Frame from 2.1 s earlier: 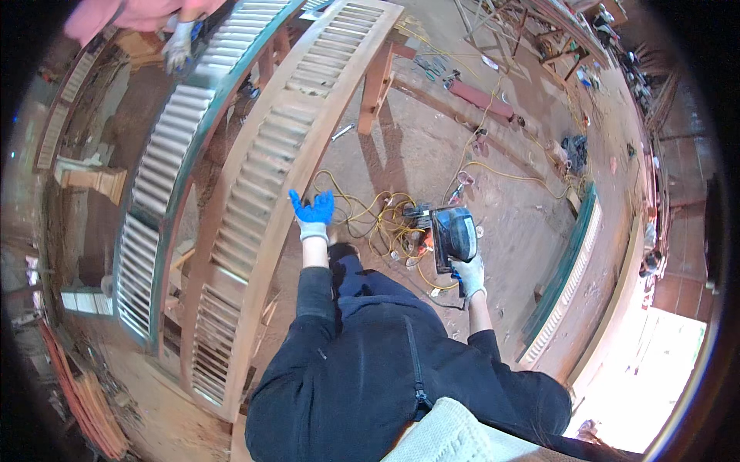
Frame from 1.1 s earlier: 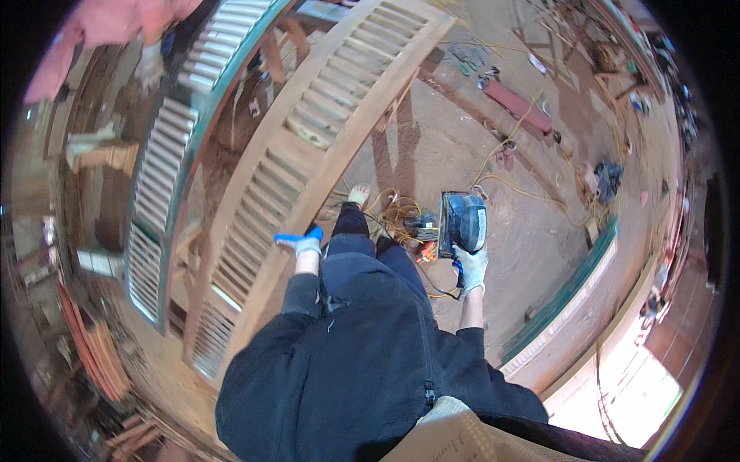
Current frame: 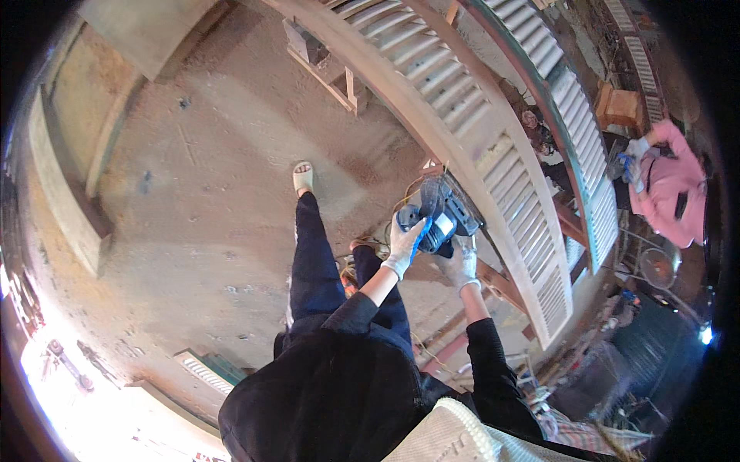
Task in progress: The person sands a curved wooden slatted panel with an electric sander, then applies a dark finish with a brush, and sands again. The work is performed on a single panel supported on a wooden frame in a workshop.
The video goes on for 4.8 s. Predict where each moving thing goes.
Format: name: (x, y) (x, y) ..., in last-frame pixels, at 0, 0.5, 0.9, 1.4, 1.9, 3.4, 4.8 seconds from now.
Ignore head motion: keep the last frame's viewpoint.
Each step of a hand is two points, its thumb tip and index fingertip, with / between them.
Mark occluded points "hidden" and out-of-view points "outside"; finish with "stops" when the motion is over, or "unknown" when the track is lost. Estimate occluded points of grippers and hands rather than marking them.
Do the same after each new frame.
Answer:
blue electric sander: (441, 215) (329, 92) (416, 175) (308, 78) (419, 171) (318, 70) (344, 110)
left hand: (424, 214)/(412, 205) (300, 88)/(293, 86) (390, 175)/(379, 161) (264, 63)/(279, 63) (394, 178)/(375, 161) (271, 63)/(267, 63) (306, 102)/(307, 96)
right hand: (431, 248)/(446, 232) (320, 131)/(337, 118) (394, 208)/(413, 192) (297, 113)/(321, 100) (393, 214)/(415, 194) (285, 104)/(312, 84) (325, 149)/(353, 131)

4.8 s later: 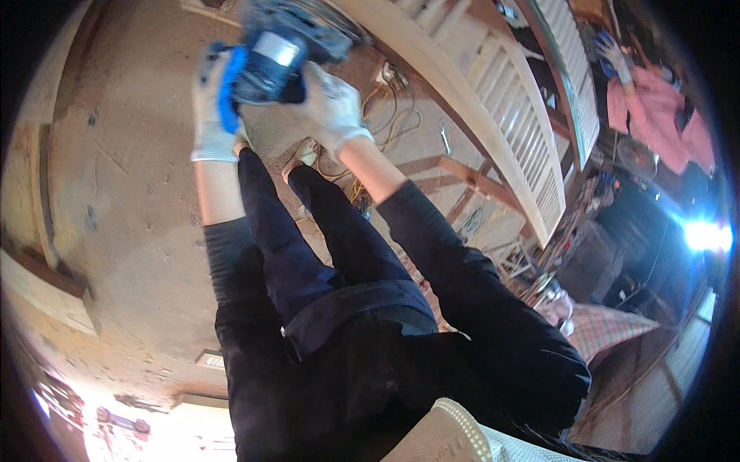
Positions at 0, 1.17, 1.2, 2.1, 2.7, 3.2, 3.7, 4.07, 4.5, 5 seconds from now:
blue electric sander: (283, 49) (428, 176) (441, 176) (468, 284) (506, 283) (512, 249) (519, 237) stops
left hand: (228, 55)/(228, 48) (453, 200)/(438, 148) (468, 197)/(461, 142) (352, 244)/(364, 229) (477, 246)/(473, 237) (496, 243)/(489, 238) (474, 213)/(471, 211) (455, 205)/(448, 204) (451, 219)/(442, 217) (443, 220)/(437, 216)
right hand: (273, 106)/(303, 71) (403, 239)/(420, 210) (422, 236)/(435, 207) (380, 266)/(378, 267) (434, 260)/(433, 260) (468, 227)/(466, 225) (458, 241)/(450, 237) (441, 279)/(439, 281) (457, 266)/(452, 265) (454, 271)/(449, 271)

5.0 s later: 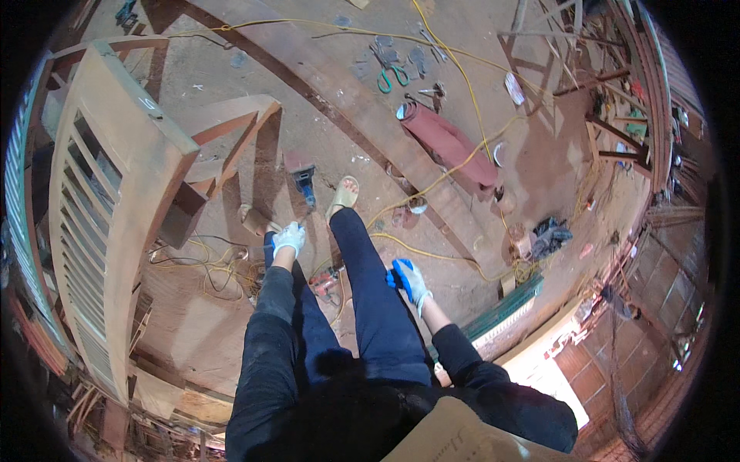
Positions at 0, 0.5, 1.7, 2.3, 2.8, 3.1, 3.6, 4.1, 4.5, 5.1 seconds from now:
left hand: (303, 228)/(296, 230) (292, 231)/(295, 227) (314, 362)/(318, 358) (177, 403)/(177, 395) (237, 390)/(239, 387) (213, 417)/(212, 412) (145, 400)/(146, 397) (123, 388)/(126, 386) (64, 331)/(65, 328) (43, 302)/(45, 301)
right hand: (395, 261)/(392, 265) (375, 252)/(380, 256) (193, 346)/(187, 332) (124, 365)/(108, 354) (116, 375)/(102, 368) (114, 371)/(103, 361) (119, 363)/(108, 357) (116, 367)/(119, 362) (74, 362)/(74, 360) (21, 301)/(20, 297)

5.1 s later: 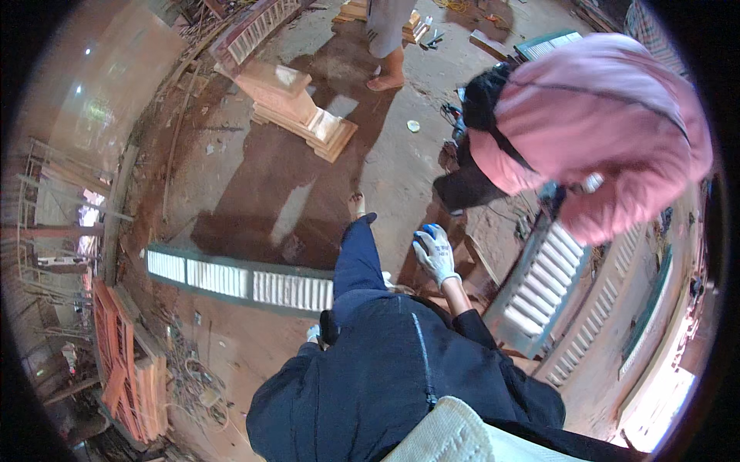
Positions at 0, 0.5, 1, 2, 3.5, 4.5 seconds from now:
round can of dark finish: hidden (487, 104) (487, 104) (484, 90) (453, 317) (520, 450)
narrow metal putty knife: hidden hidden hidden hidden (436, 304) (507, 444)
left hand: (322, 321)/(319, 322) (312, 96)/(319, 100) (386, 76)/(382, 80) (442, 58)/(441, 57) (474, 306)/(450, 324) (530, 427)/(519, 441)
right hand: (416, 244)/(418, 234) (396, 151)/(404, 154) (443, 114)/(439, 115) (480, 101)/(475, 106) (377, 332)/(377, 331) outside

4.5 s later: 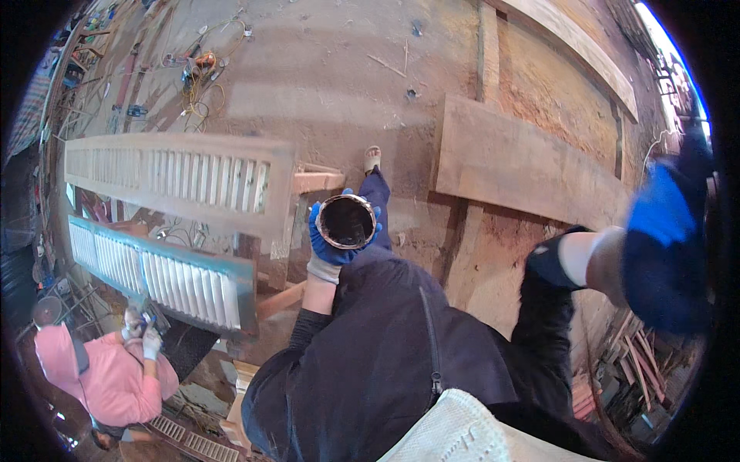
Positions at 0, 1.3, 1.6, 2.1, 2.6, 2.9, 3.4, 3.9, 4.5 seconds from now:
round can of dark finish: (346, 222) outside outside (148, 26) (181, 34) (197, 44) (227, 71) (279, 110) (289, 107)
narrow metal putty knife: (357, 229) outside (212, 0) (169, 26) (190, 42) (205, 54) (230, 75) (278, 116) (284, 115)
left hand: (313, 203)/(353, 192) (225, 17)/(239, 2) (175, 26)/(188, 11) (159, 49)/(153, 42) (206, 43)/(195, 53) (231, 49)/(212, 63) (257, 71)/(244, 90) (308, 121)/(287, 135) (314, 119)/(291, 131)

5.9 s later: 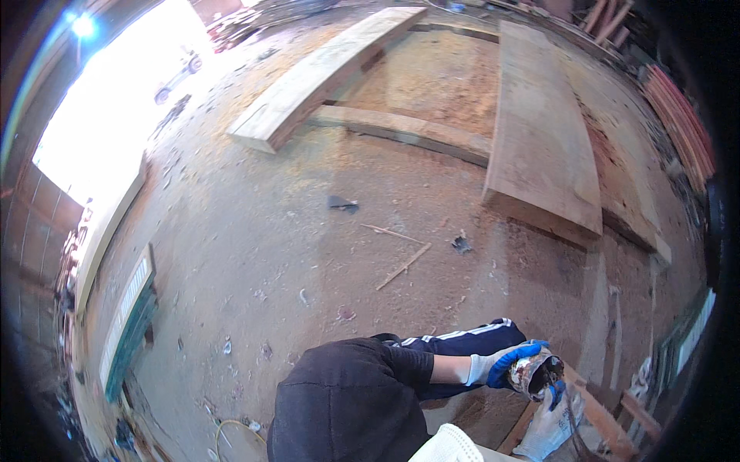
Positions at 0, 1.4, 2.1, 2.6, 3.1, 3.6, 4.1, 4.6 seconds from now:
round can of dark finish: (538, 374) (529, 394) (515, 435) (511, 436) (512, 433) (509, 431) (509, 442) (509, 433)
narrow metal putty knife: hidden (544, 419) hidden hidden hidden hidden (521, 454) hidden
left hand: (538, 343)/(553, 352) (540, 355)/(552, 377) (536, 411)/(543, 422) (532, 413)/(536, 425) (533, 410)/(538, 421) (531, 404)/(535, 416) (529, 415)/(533, 426) (530, 405)/(535, 422)
right hand: (552, 390)/(564, 387) (533, 444)/(550, 434) (510, 449)/(514, 448) (506, 450)/(506, 449) (507, 450)/(507, 448) (508, 451)/(515, 450) outside/(517, 461) (508, 454)/(513, 455)

